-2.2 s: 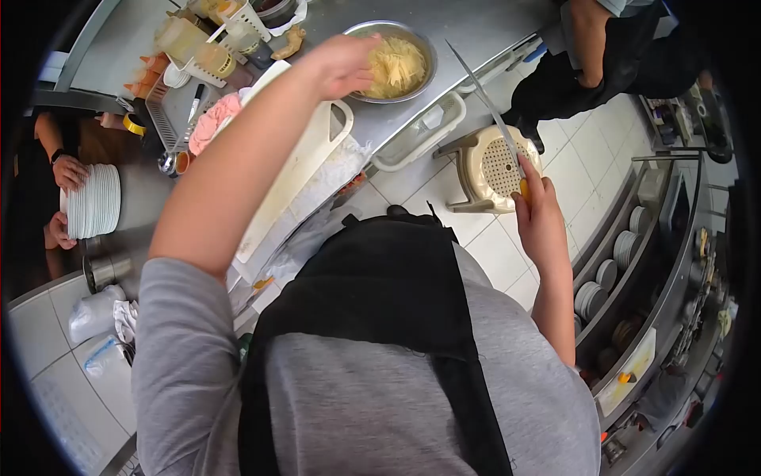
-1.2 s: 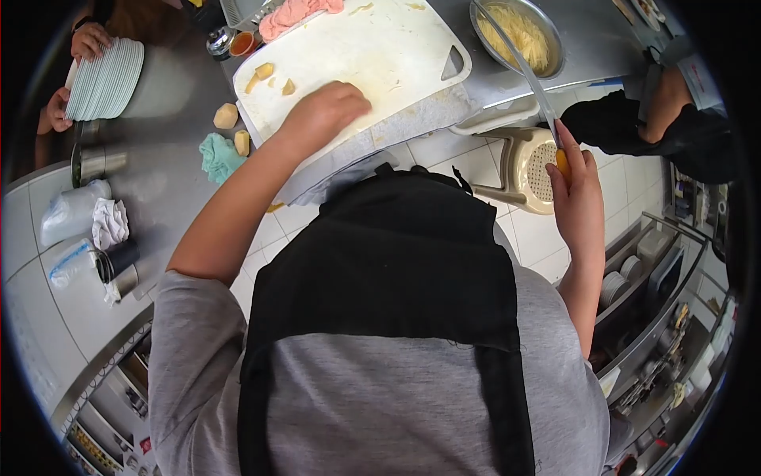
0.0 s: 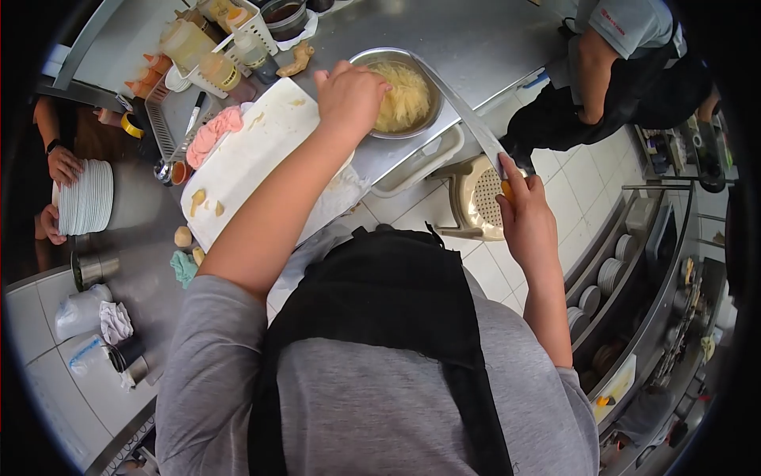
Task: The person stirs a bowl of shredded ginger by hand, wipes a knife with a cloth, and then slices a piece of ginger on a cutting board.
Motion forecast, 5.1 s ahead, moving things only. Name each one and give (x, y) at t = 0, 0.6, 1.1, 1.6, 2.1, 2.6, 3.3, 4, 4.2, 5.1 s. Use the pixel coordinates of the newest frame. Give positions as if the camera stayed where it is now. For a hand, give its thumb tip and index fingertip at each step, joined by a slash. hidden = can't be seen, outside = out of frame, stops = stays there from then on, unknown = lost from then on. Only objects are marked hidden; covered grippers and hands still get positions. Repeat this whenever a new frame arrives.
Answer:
chef's knife with yellow handle: (478, 129) (467, 108) (458, 111) (504, 152) (521, 152) (517, 152) (502, 160) (360, 215) (356, 238) (263, 257)
left hand: (387, 90)/(382, 87) (398, 101)/(389, 95) (463, 158)/(476, 110) (384, 70)/(377, 42) (394, 92)/(387, 87) (391, 93)/(384, 87) (353, 77)/(363, 57) (222, 224)/(199, 204) (213, 217)/(189, 195) (183, 204)/(183, 193)
right hand: (504, 201)/(503, 158) (500, 163)/(493, 124) (487, 156)/(494, 111) (531, 201)/(532, 164) (539, 214)/(540, 189) (536, 214)/(536, 187) (518, 220)/(520, 193) (385, 263)/(397, 258) (371, 271)/(372, 269) (278, 279)/(279, 278)

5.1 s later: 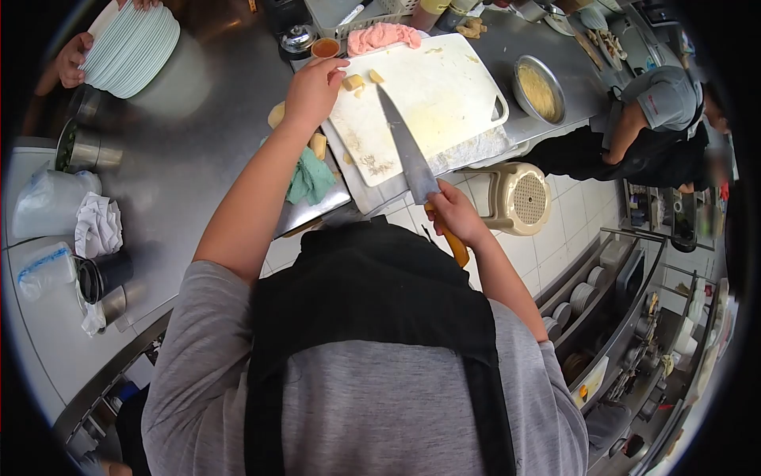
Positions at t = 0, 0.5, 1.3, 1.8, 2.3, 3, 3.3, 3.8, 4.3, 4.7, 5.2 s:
chef's knife with yellow handle: (415, 169) (426, 163) (503, 147) (509, 146) (503, 153) (514, 164) (499, 133) (375, 131) (387, 162) (488, 198) (508, 177)
pink cloth: (383, 37) (383, 37) (383, 37) (383, 37) (383, 37) (371, 14) (371, 94) (306, 141) (355, 155) (267, 135) (266, 177)
large peeled ginger piece: (277, 115) (277, 115) (279, 109) (437, 107) (419, 109) stops
left hand: (340, 77)/(345, 66) (433, 130)/(417, 71) (300, 113)/(282, 100) (436, 97)/(439, 90) (413, 96)/(401, 73) outside (373, 54)/(402, 36) (289, 110)/(347, 77) (343, 133)/(412, 95) (275, 119)/(290, 104) (426, 128)/(424, 98)
right hand: (431, 194)/(423, 196) (440, 184)/(433, 188) (516, 176)/(508, 175) (518, 177)/(513, 159) (514, 187)/(512, 163) (520, 199)/(520, 178) (508, 181)/(510, 140) (451, 182)/(417, 141) (439, 179)/(442, 206) (512, 224)/(511, 244) (520, 201)/(508, 191)

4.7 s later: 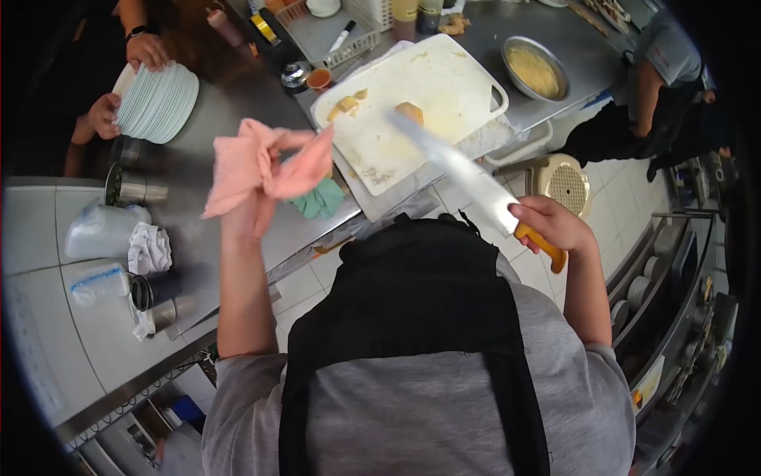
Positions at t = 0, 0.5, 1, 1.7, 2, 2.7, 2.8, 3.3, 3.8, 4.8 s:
chef's knife with yellow handle: (478, 188) (511, 165) (468, 121) (468, 128) (467, 125) (464, 127) (460, 125) (468, 130) (484, 152) (477, 145)
pink cloth: (264, 163) (286, 196) stops
large peeled ginger piece: (409, 115) (410, 116) (434, 123) (438, 121) (437, 128) stops
left hand: (259, 151)/(271, 137) (415, 133)/(405, 104) (449, 136)/(436, 109) (449, 128)/(443, 103) (451, 136)/(443, 107) (434, 124)/(438, 113) (431, 126)/(435, 115) (441, 125)/(438, 113) (442, 124)/(438, 114) (440, 118)/(437, 110)
right hand: (506, 212)/(513, 234) (527, 188)/(515, 180) (499, 168)/(481, 123) (501, 175)/(484, 133) (499, 174)/(482, 131) (496, 176)/(478, 133) (494, 175)/(474, 132) (506, 182)/(484, 136) (530, 207)/(505, 159) (522, 201)/(498, 154)

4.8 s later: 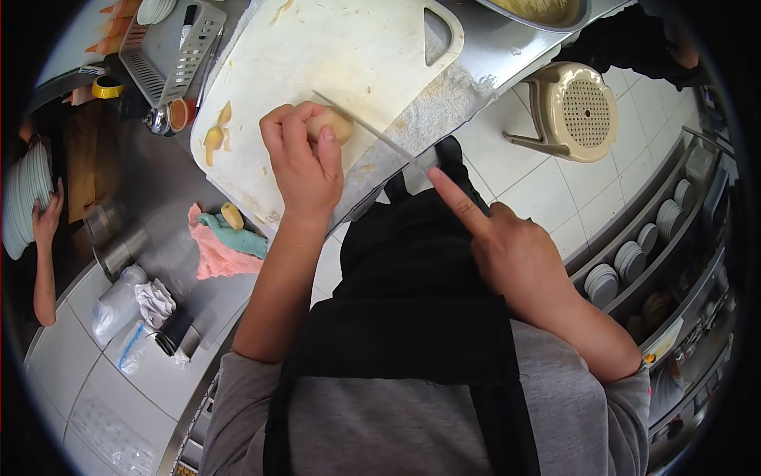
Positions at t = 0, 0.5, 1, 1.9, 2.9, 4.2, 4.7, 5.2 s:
chef's knife with yellow handle: (402, 152) (408, 163) (393, 140) (399, 152) (374, 129) (377, 140) (359, 127) (385, 146)
left hand: (327, 122)/(320, 109) (336, 124)/(323, 106) (337, 125)/(323, 107) (337, 125)/(321, 108) (339, 126)/(320, 110) (347, 127)/(322, 110) (332, 126)/(320, 109) (330, 127)/(319, 111)
right hand: (490, 237)/(439, 174) (498, 254)/(444, 188) (483, 218)/(422, 158) (496, 233)/(433, 170) (462, 200)/(402, 144) (475, 216)/(410, 154) (459, 199)/(391, 138) (484, 224)/(417, 160)

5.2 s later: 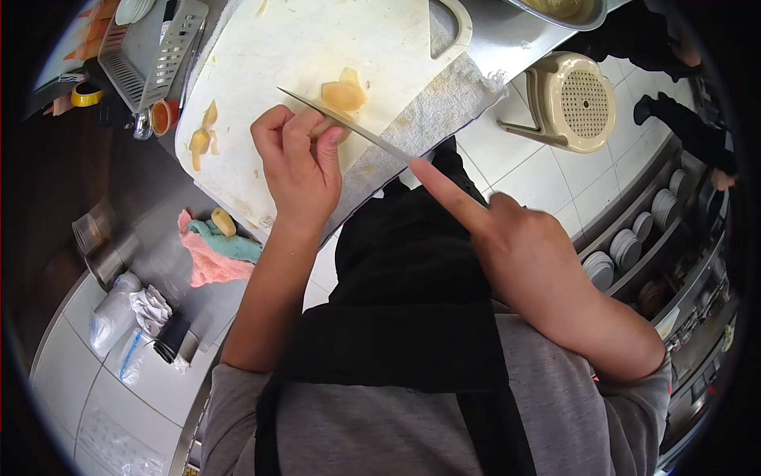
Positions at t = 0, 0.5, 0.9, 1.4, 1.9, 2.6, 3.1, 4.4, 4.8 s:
chef's knife with yellow handle: (389, 148) (397, 157) (371, 130) (359, 129) (359, 122) (366, 127) stops
left hand: (327, 126)/(314, 109) (324, 127)/(312, 111) (338, 126)/(317, 111) (339, 125)/(319, 112) (337, 124)/(320, 104) (322, 124)/(322, 101) (311, 115)/(315, 104) (317, 119)/(327, 102) (330, 91)/(323, 85)
right hand: (495, 230)/(426, 165) (507, 243)/(436, 178) (475, 210)/(407, 148) (469, 203)/(393, 144) (452, 189)/(388, 130) (448, 189)/(384, 136) stops

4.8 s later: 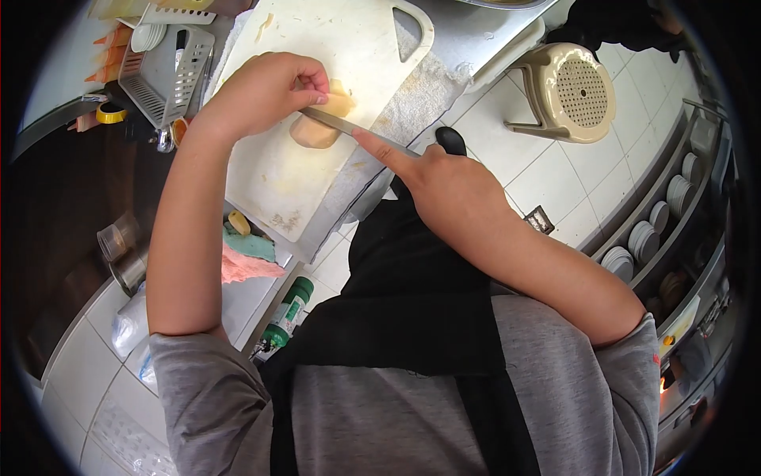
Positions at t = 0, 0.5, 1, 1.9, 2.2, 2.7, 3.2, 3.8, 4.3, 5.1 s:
chef's knife with yellow handle: (348, 127) (341, 125) (366, 155) (344, 128) (368, 155) (352, 144) (331, 132) (329, 125) stops
large peeled ginger piece: (314, 132) (314, 132) (312, 139) (314, 129) (313, 136) (311, 138) (310, 139) (300, 140) stops
thin oval ginger slice: hidden hidden hidden hidden hidden hidden hidden (320, 108) (324, 103) (307, 35)
left hand: (318, 101)/(312, 96) (309, 135)/(305, 123) (325, 141)/(315, 130) (323, 139)/(315, 131) (322, 140)/(315, 131) (322, 140)/(316, 132) (325, 140)/(316, 131) (305, 117)/(294, 103) (311, 98)/(314, 96) (312, 152)/(297, 138)
right hand: (426, 178)/(365, 133) (432, 179)/(363, 129) (477, 222)/(399, 170) (431, 184)/(367, 136) (478, 226)/(400, 171) (458, 208)/(382, 155) (431, 187)/(354, 140) (416, 177)/(345, 130) stops

